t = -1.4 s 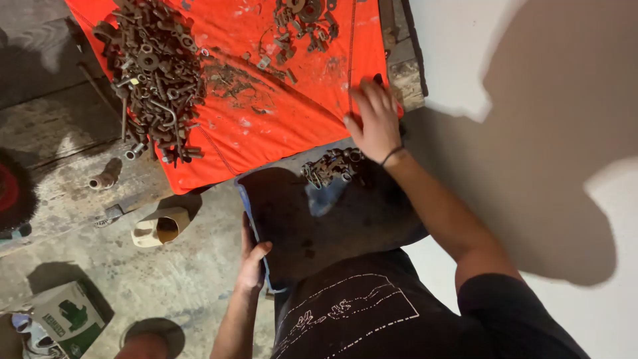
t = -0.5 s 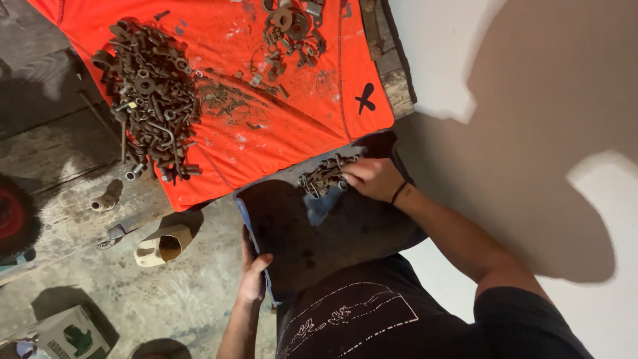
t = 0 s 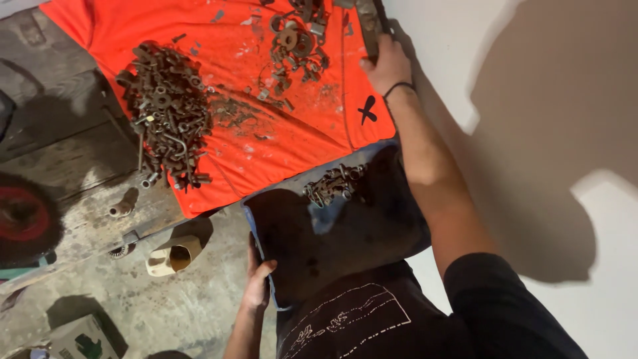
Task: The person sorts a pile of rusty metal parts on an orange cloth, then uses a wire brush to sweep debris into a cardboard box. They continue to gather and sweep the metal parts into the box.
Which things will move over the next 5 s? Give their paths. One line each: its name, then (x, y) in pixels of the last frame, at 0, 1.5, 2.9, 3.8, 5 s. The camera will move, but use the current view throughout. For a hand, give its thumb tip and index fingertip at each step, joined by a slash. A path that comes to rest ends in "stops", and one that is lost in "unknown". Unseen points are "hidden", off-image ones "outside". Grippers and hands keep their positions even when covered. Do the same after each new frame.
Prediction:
handful of rusty washers and metal parts: (297, 52) (297, 48) (324, 152) (321, 187) (320, 193)
right hand: (363, 60)/(379, 38) (287, 44)/(289, 13) (318, 170)/(307, 149) (330, 187)/(320, 172) (326, 216)/(314, 201)

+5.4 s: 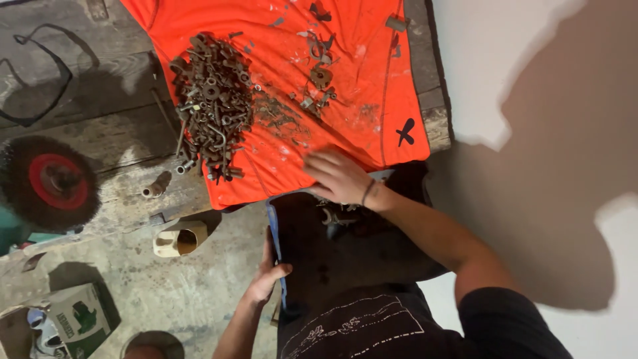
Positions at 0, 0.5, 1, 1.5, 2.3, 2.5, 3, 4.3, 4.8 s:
handful of rusty washers and metal parts: (339, 212) (348, 201) (348, 200) (347, 200) (346, 197) (346, 199) (335, 207) hidden hidden
handful of rusty washers and brackets: (320, 68) (320, 68) (318, 63) (325, 81) (335, 136) (344, 161) (348, 189) hidden hidden
left hand: (288, 270)/(272, 226) (288, 271)/(271, 227) (289, 269)/(271, 227) (289, 270)/(270, 227) (288, 270)/(270, 225) (288, 269)/(270, 226) (288, 270)/(271, 226) (335, 168)/(323, 147) (339, 192)/(344, 181)
right hand: (311, 190)/(304, 164) (329, 123)/(331, 113) (306, 69)/(304, 38) (315, 83)/(311, 51) (329, 156)/(321, 129) (337, 170)/(330, 160) (343, 196)/(336, 186) (358, 183)/(353, 178) (391, 89)/(391, 82)

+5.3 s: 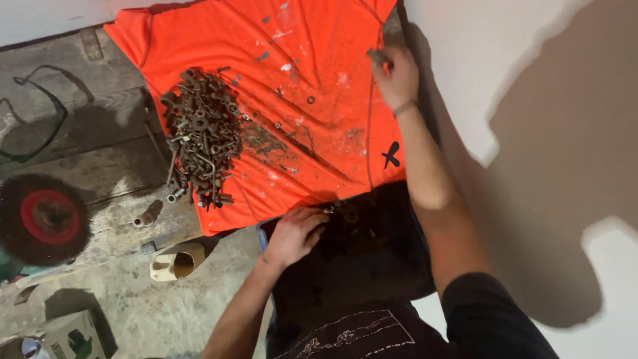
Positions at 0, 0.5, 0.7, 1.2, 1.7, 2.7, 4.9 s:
blue plastic tray: (349, 261) (350, 263) (348, 264) (349, 262) (343, 262) outside outside
handful of rusty washers and metal parts: (341, 211) (334, 213) (337, 218) (332, 224) (330, 229) (237, 326) outside
handful of rusty washers and brackets: hidden hidden hidden (332, 222) (330, 232) (239, 349) outside
short grey metal piece: (377, 57) (365, 178) hidden hidden hidden hidden hidden
small dark washer: (310, 100) (310, 100) (310, 100) (321, 106) (336, 121) hidden hidden
left hand: (319, 232)/(324, 218) (309, 235)/(311, 223) (322, 243)/(323, 230) (266, 249)/(256, 234) (276, 261)/(258, 229) outside unknown
right hand: (373, 66)/(376, 59) (365, 191)/(358, 182) (329, 127)/(327, 119) (320, 111)/(325, 105) (335, 133)/(331, 117) (321, 304)/(309, 258) outside

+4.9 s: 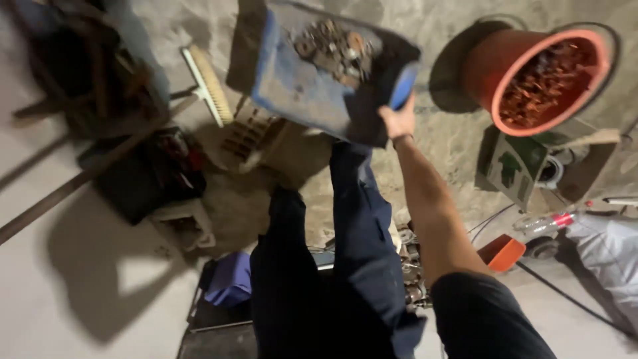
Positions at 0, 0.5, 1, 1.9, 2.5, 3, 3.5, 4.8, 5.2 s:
blue plastic tray: (337, 72) (280, 38) (407, 38) stops
handful of rusty washers and metal parts: (334, 52) (374, 29) (415, 5) stops
handful of rusty washers and brackets: (344, 58) (377, 25) outside stops
right hand: (382, 110)/(412, 89) (335, 28)/(345, 7) (357, 173)/(350, 161) (218, 225)/(212, 207) (75, 132)/(75, 123) (104, 310)/(103, 305) outside outside outside

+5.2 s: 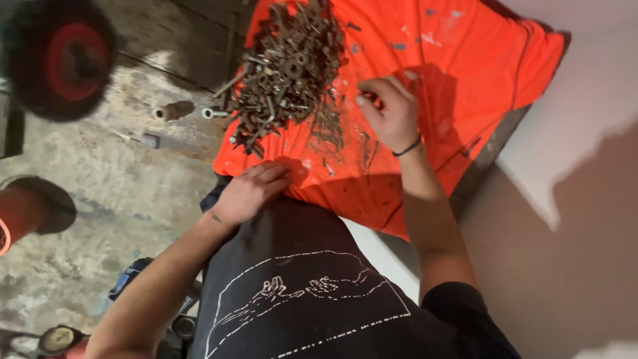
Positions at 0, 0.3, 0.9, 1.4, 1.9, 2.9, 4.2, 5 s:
green and white cardboard box with pipe fittings: (8, 125) (8, 125) (8, 125) (8, 125) hidden hidden outside outside
left hand: (275, 193)/(287, 178) (278, 194)/(287, 180) (270, 213)/(277, 199) (212, 232)/(216, 214) (54, 258)/(58, 251) (135, 318)/(138, 312) outside outside
right hand: (360, 95)/(362, 86) (301, 60)/(296, 45) (347, 117)/(345, 109) (213, 195)/(211, 186) (52, 308)/(51, 295) outside outside outside/(5, 330)

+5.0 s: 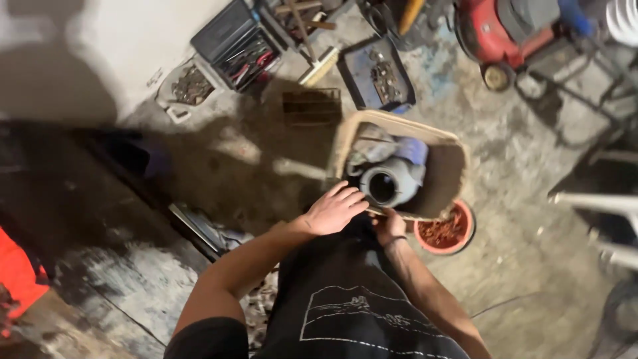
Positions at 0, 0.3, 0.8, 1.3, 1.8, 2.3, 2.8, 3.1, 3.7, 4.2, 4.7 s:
green and white cardboard box with pipe fittings: (399, 168) (329, 139) (312, 145) (298, 134) (305, 139) (313, 158) (326, 189) (338, 194) (355, 190) (346, 178) (354, 158)
left hand: (353, 216)/(364, 205) (334, 196)/(334, 192) (336, 191)/(336, 190) (318, 185)/(318, 178) (347, 239)/(337, 243) (418, 239)/(416, 243) (434, 264)/(435, 264) (441, 282)/(438, 279) (396, 279)/(388, 277) (402, 259)/(391, 255) (413, 252)/(403, 251)
right hand: (385, 208)/(377, 205) (353, 178)/(349, 182) (344, 169)/(343, 174) (332, 154)/(333, 157) (334, 139)/(335, 143) (332, 146)/(337, 153) (335, 170)/(339, 179) (361, 179)/(363, 184) (381, 192)/(384, 198) (370, 185)/(372, 190) (377, 170)/(381, 173)

